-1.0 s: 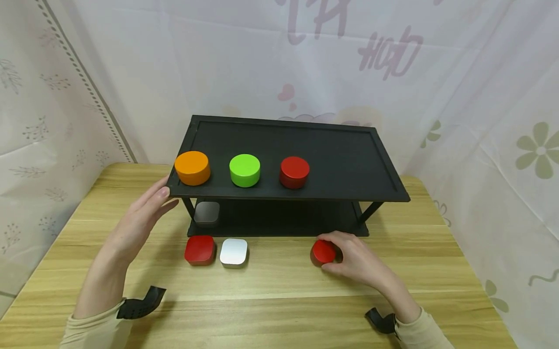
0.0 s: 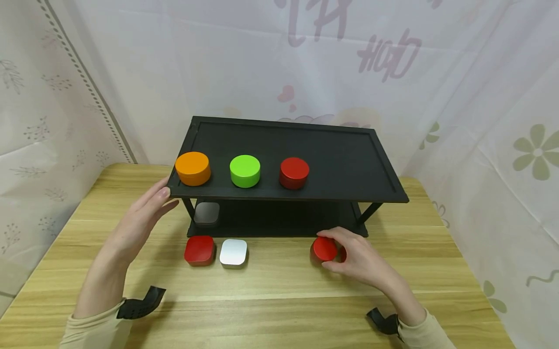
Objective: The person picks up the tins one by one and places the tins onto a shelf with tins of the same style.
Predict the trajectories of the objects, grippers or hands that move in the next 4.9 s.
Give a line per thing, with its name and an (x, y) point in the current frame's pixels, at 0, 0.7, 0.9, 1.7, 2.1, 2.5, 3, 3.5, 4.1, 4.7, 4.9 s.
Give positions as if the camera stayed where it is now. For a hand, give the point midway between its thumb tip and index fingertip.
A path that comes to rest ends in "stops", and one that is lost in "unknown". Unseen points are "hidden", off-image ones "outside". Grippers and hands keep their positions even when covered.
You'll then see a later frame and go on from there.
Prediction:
round red tin: (324, 250) (328, 245) (330, 243) (336, 237) (342, 230) (353, 216) (357, 198) (355, 184) (351, 177) (348, 174) (347, 175)
right hand: (314, 253) (319, 248) (320, 246) (326, 239) (331, 233) (342, 217) (347, 198) (345, 183) (341, 176) stops

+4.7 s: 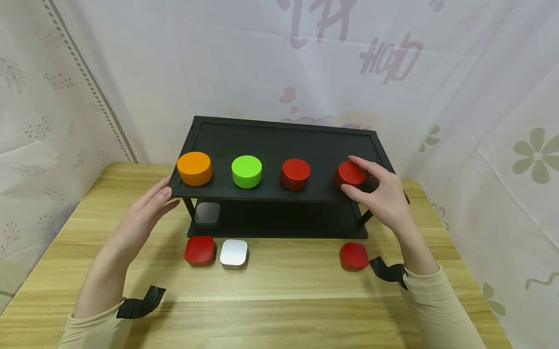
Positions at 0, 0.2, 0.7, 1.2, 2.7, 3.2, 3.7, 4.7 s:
right hand: (341, 173) (341, 173) (342, 174) (346, 179) (349, 208) (330, 218) (311, 227) (267, 239)

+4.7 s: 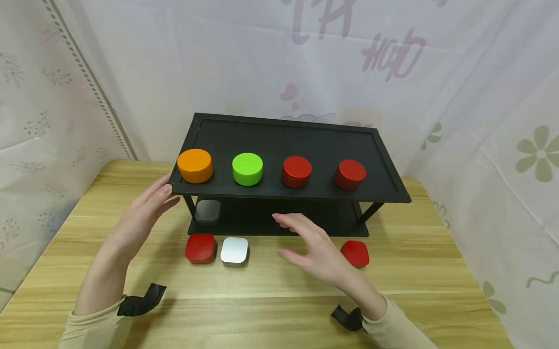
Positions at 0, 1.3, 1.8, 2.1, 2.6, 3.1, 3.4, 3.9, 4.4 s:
square silver tin: (235, 250) (235, 250) (235, 250) (235, 250) (235, 251) (234, 251) (233, 250) (237, 243) (241, 231)
right hand: (268, 237) (236, 242) (226, 248) (224, 251) (225, 255) (227, 253) (227, 252) (230, 244) (234, 233)

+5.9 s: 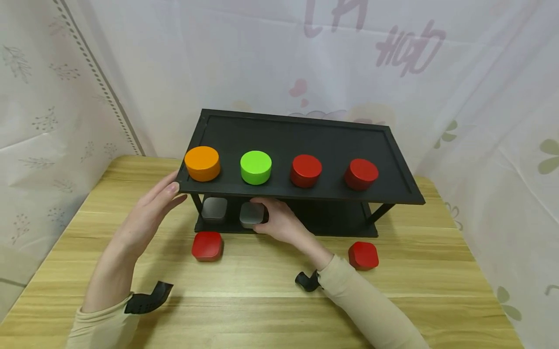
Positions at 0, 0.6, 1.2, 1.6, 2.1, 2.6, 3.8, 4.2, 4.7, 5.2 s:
right hand: (245, 215) (244, 211) (244, 210) (244, 210) (245, 208) (245, 209) (221, 221) (213, 227) (207, 233) (204, 239)

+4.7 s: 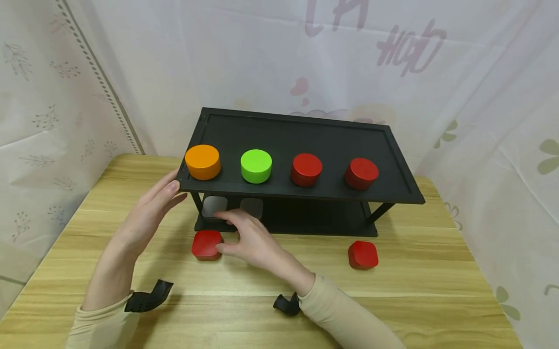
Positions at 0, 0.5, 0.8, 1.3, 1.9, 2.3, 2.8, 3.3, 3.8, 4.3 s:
square red tin: (208, 244) (208, 244) (208, 244) (208, 244) (208, 245) (206, 246) (212, 245) (225, 242) (234, 240) (250, 236)
right hand: (207, 232) (204, 238) (201, 241) (199, 244) (199, 245) (197, 247) (205, 246) (218, 243) (226, 242) (243, 237)

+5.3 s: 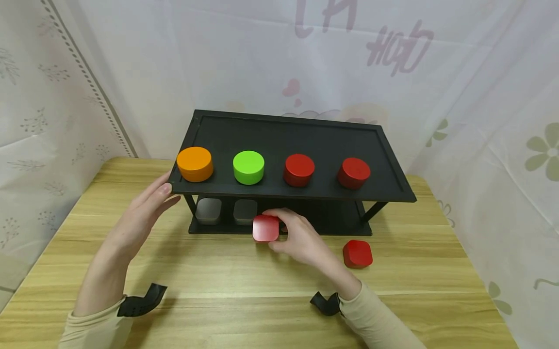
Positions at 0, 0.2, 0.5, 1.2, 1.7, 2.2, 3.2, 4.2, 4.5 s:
square red tin: (266, 229) (270, 228) (276, 225) (288, 216) stops
right hand: (259, 230) (263, 229) (269, 227) (282, 217) (283, 213) (284, 211) stops

